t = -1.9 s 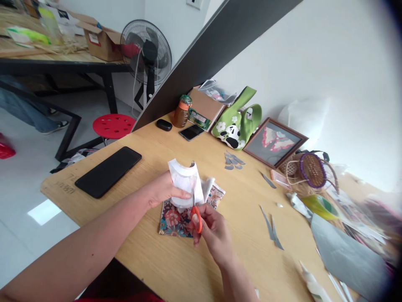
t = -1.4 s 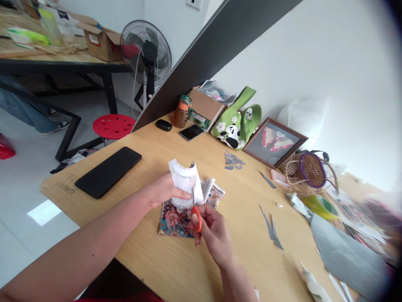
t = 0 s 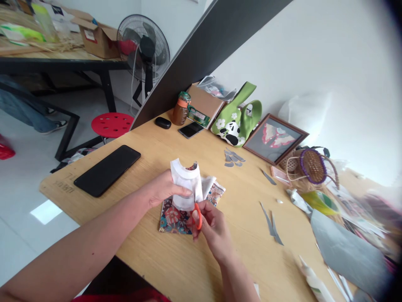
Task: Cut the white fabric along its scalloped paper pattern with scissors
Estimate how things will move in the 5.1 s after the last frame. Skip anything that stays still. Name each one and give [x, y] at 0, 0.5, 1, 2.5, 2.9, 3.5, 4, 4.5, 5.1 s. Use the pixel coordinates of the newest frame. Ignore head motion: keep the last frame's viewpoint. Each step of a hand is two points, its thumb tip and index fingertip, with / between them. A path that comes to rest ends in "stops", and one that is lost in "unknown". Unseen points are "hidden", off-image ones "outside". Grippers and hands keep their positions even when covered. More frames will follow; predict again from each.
left hand: [195, 195]/[196, 184] [194, 195]/[196, 184] [194, 197]/[197, 185] [196, 195]/[199, 184] [196, 187]/[198, 177] [196, 189]/[199, 175] [197, 190]/[200, 177] [197, 188]/[199, 178] [188, 174]/[187, 155]
right hand: [193, 209]/[195, 217] [193, 210]/[196, 218] [193, 210]/[196, 218] [192, 213]/[195, 218] [194, 210]/[197, 217] [192, 212]/[196, 217] [191, 212]/[196, 218] [193, 211]/[197, 216] [191, 220]/[196, 226]

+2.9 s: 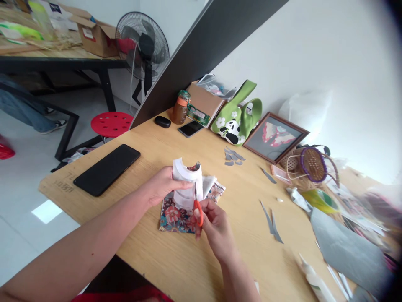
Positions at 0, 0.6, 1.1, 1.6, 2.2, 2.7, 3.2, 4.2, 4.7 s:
orange-handled scissors: [197, 208] [197, 209] [197, 209] [199, 209] [196, 218] [192, 172] [188, 177] [188, 172] [189, 172]
white-backed floral fabric with paper pattern: [187, 195] [187, 197] [187, 196] [187, 197] [181, 193] [176, 189] [177, 188] stops
left hand: [196, 186]/[198, 176] [196, 188]/[199, 174] [197, 189]/[200, 176] [197, 187]/[199, 176] [188, 173]/[187, 153] [171, 157]/[162, 125] [170, 158]/[165, 133] [171, 155]/[167, 136] [173, 160]/[170, 136]
right hand: [194, 209]/[197, 216] [192, 211]/[196, 216] [191, 211]/[196, 217] [193, 210]/[197, 215] [191, 219]/[196, 225] [186, 176]/[192, 179] [181, 181]/[188, 184] [184, 173]/[190, 178] [185, 172]/[192, 177]

